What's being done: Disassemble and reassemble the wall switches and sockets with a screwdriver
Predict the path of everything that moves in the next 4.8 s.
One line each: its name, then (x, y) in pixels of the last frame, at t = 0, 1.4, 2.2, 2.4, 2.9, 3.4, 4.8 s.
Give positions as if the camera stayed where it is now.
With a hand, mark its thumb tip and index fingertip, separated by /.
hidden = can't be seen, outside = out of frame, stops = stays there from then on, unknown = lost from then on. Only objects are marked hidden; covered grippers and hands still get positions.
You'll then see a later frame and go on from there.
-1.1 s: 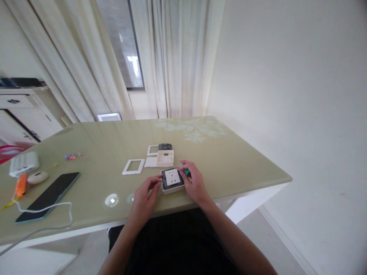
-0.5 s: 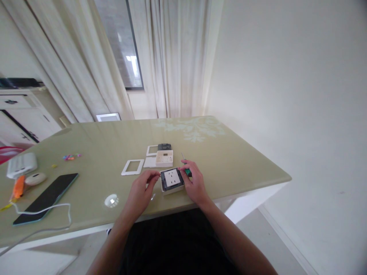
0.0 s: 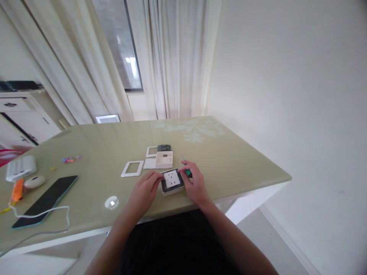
small metal screw: (163, 178) hidden hidden hidden hidden hidden (168, 196)
left hand: (160, 178)/(164, 180) (163, 180)/(168, 181) (163, 178)/(165, 181) (163, 179)/(165, 181) (167, 192)/(165, 175) (170, 191)/(169, 174) (169, 196)/(168, 169)
right hand: (183, 170)/(180, 172) (182, 171)/(179, 172) (180, 175)/(181, 173) (180, 175)/(181, 173) (180, 176)/(181, 173) (178, 177)/(181, 173) (183, 178)/(182, 173)

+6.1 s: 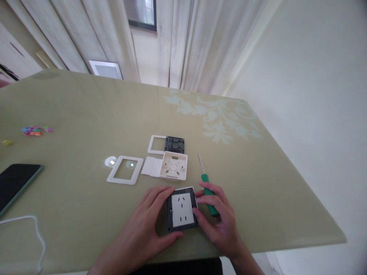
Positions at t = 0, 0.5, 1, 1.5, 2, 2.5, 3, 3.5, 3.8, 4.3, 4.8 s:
green-handled screwdriver: (206, 184) (206, 184) (208, 195) (220, 216) (198, 223) (193, 230) (175, 227) (178, 215) (181, 212) (181, 205) (175, 202)
white and dark gray socket in its box: (182, 209) (184, 224) (183, 240) (184, 232) (181, 239) (182, 241) (182, 240) (183, 234) (183, 231) stops
left hand: (173, 226)/(176, 189) (178, 242)/(176, 199) (176, 253)/(177, 209) (178, 253)/(177, 205) (178, 257)/(181, 207) (179, 259)/(183, 214) (179, 259)/(179, 221) (181, 254)/(179, 217) (180, 249)/(178, 214) (180, 246)/(177, 212) (181, 245)/(176, 211)
right hand: (197, 209)/(197, 204) (199, 218)/(197, 215) (208, 230)/(200, 230) outside outside outside outside outside/(168, 249) outside/(190, 246) outside/(162, 250) outside/(164, 251)

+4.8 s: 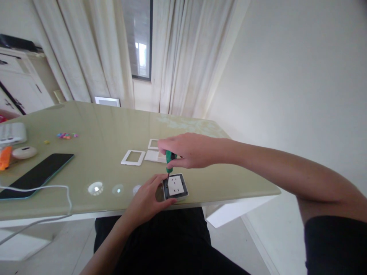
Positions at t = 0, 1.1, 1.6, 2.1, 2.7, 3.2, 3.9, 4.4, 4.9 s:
green-handled screwdriver: (169, 164) (175, 166) (174, 166) (176, 167) (175, 166) (176, 167) (175, 167) (174, 167) (173, 166)
right hand: (167, 166)/(167, 157) (169, 164)/(175, 156) (176, 166)/(172, 160) (177, 169)/(172, 158) (175, 168)/(175, 160) (176, 169)/(172, 159) (174, 169)/(172, 158) stops

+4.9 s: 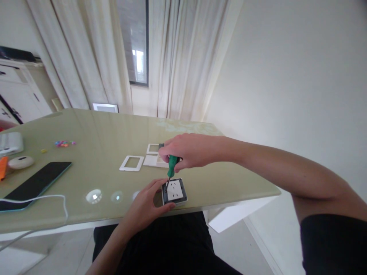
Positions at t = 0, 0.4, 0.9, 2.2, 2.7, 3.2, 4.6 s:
green-handled screwdriver: (171, 170) (169, 170) (169, 169) (171, 173) (170, 168) (194, 154) (186, 165)
white and dark gray socket in its box: (174, 192) (175, 191) (175, 191) (176, 190) (177, 189) (177, 188) (176, 184)
left hand: (172, 201)/(170, 180) (171, 201)/(170, 181) (172, 200)/(169, 181) (170, 201)/(168, 181) (170, 203)/(168, 180) (169, 194)/(173, 176) (147, 153)/(144, 158)
right hand: (172, 171)/(172, 164) (168, 172)/(169, 166) (168, 171)/(172, 161) (164, 173)/(172, 164) (160, 176)/(171, 164) (197, 149)/(192, 151) (190, 166)/(186, 165)

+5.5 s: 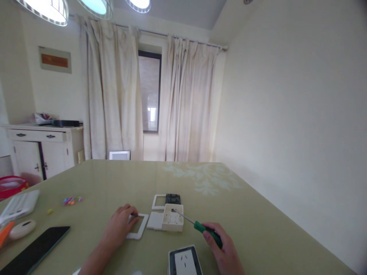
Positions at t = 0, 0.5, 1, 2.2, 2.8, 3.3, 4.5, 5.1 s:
small metal screw: hidden hidden hidden (130, 216) (139, 219) (158, 215) hidden (188, 263)
left hand: (133, 216)/(137, 218) (135, 214)/(138, 216) (139, 216)/(139, 213) (135, 217)/(133, 213) (144, 221)/(140, 221) (159, 218)/(159, 220) (194, 261)/(196, 273) (193, 260)/(193, 268)

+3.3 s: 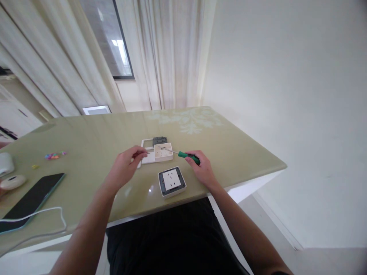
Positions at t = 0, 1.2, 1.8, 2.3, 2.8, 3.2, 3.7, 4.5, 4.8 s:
green-handled screwdriver: (183, 155) (186, 153) (186, 152) (192, 149) (192, 141) (179, 153) (177, 156) stops
small metal screw: (148, 153) hidden (176, 175) (176, 178) (176, 178) (176, 178) hidden hidden hidden
left hand: (146, 154)/(148, 156) (179, 174)/(180, 179) (178, 174)/(178, 178) (177, 178)/(178, 171) (170, 190)/(165, 168) stops
right hand: (187, 156)/(185, 154) (190, 155)/(188, 152) (190, 155)/(188, 152) (194, 152)/(195, 149) (199, 127)/(201, 129) (172, 140)/(179, 142) (169, 144)/(175, 144) (170, 144)/(174, 136) (164, 148)/(166, 133)

